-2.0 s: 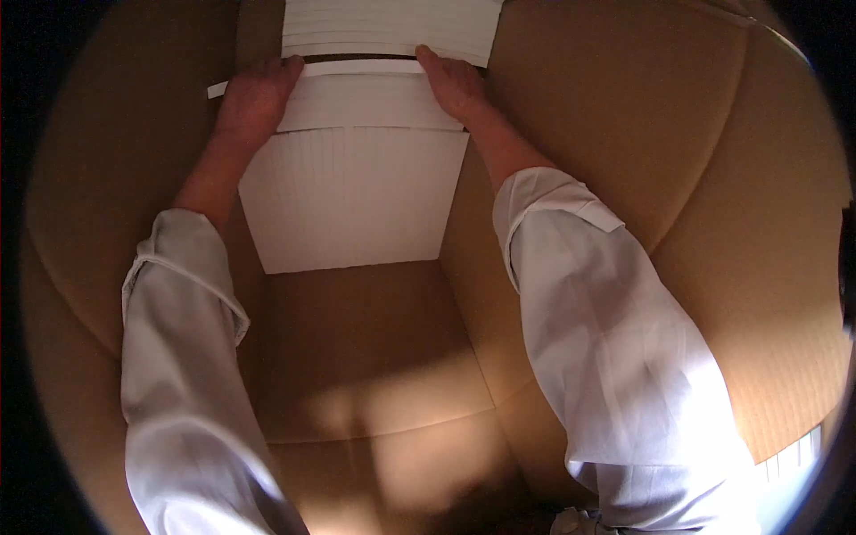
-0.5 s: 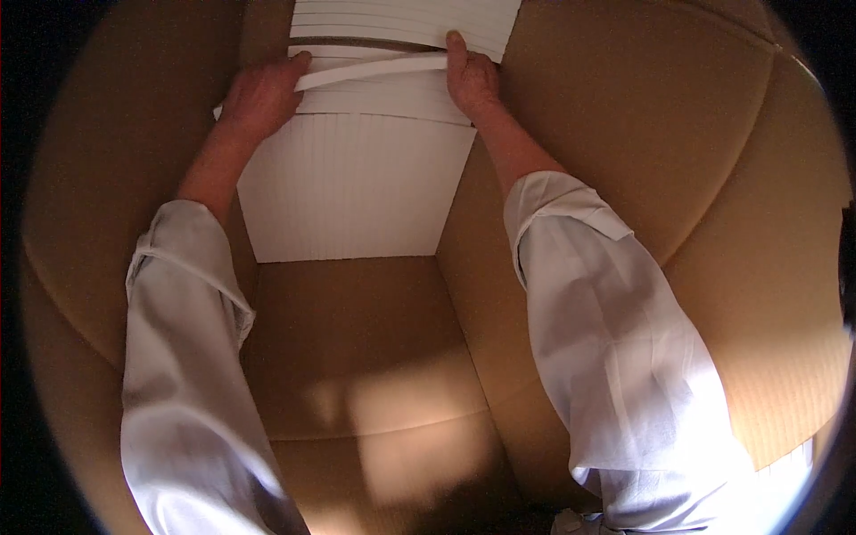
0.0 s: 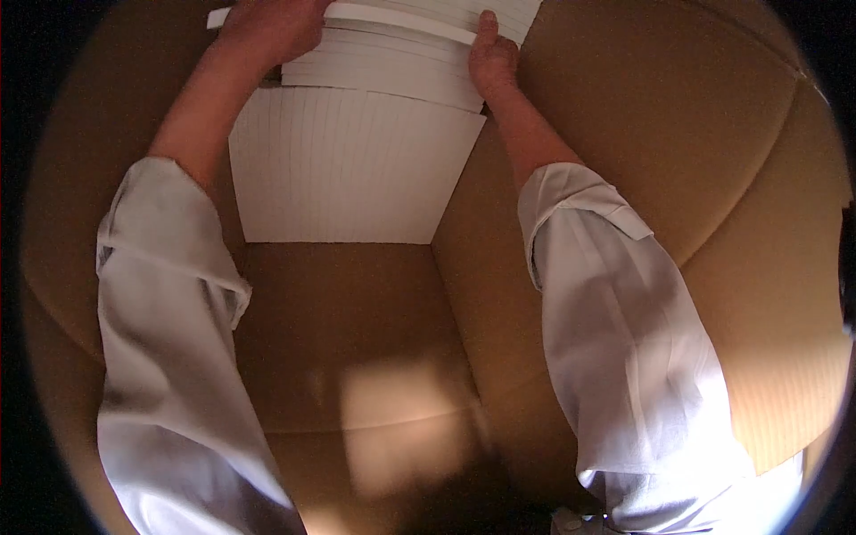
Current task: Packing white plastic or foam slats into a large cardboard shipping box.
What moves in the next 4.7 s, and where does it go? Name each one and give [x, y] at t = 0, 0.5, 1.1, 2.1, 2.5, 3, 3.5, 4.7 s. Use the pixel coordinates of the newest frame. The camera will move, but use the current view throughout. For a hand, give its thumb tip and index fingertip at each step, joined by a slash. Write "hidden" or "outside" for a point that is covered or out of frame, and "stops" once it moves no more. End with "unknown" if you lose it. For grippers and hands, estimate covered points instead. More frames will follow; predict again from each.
white slat: [364, 15] [362, 11] [381, 23] [378, 21] [388, 21] [408, 21] hidden hidden
left hand: [307, 14]/[317, 3] [302, 16]/[304, 17] [334, 20]/[332, 9] [313, 2]/[263, 8] outside/[268, 7] outside/[292, 5] [356, 4]/outside [337, 35]/[296, 47]
right hand: [485, 11]/[475, 50] [466, 16]/[468, 40] [469, 39]/[488, 44] [396, 55]/[450, 18] [404, 58]/[466, 23] [414, 67]/[479, 41] [421, 69]/[483, 46] unknown

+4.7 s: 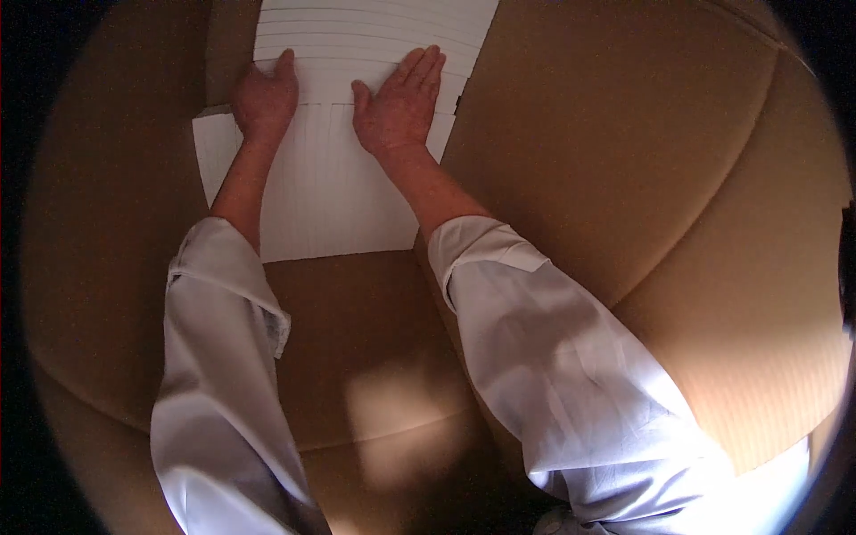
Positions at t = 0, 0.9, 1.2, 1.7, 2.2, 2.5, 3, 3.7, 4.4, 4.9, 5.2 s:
left hand: [291, 51]/[253, 67] [297, 60]/[252, 78] [290, 76]/[255, 78] [285, 88]/[257, 94] [289, 87]/[262, 93] [286, 51]/[264, 68] [287, 48]/[260, 71] [293, 30]/[270, 54] [302, 9]/[267, 19] [291, 6]/[255, 12] outside

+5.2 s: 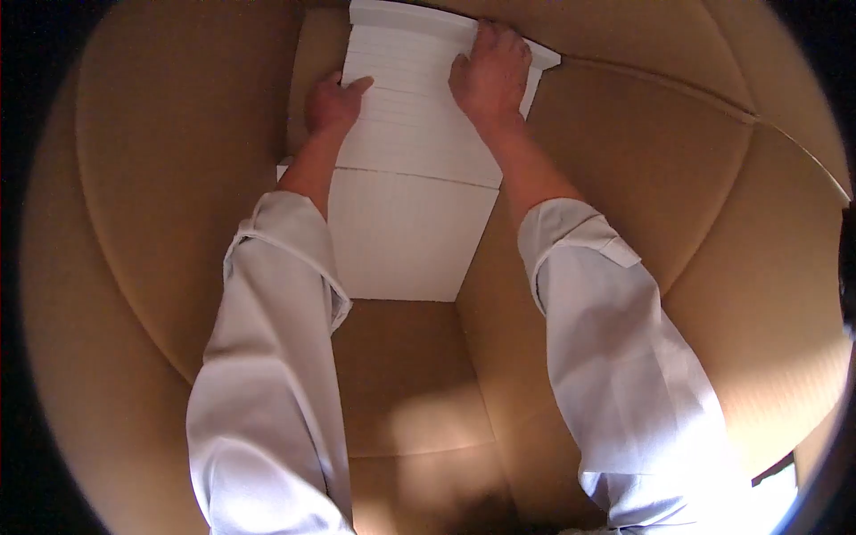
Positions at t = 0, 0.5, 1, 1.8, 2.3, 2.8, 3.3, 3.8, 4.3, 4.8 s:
white slat: [455, 27] outside outside [322, 249] [370, 260] [483, 222] [340, 172] [298, 169] [406, 289] [401, 277]
left hand: [372, 81]/[342, 76] [357, 54]/[327, 54] [338, 48]/[303, 47] [347, 243]/[331, 242] [386, 254]/[372, 250] [456, 224]/[443, 217] [327, 188]/[311, 186] [288, 197]/[280, 199] [389, 308]/[375, 303] [385, 306]/[367, 294]
right hand: [465, 56]/[486, 22] [457, 32]/outside [429, 78]/[461, 57] [352, 297]/[358, 266] [394, 322]/[400, 314] [390, 326]/[395, 316] [402, 315]/[406, 309] [413, 317]/[418, 312] [384, 264]/[394, 251] [362, 274]/[367, 266]

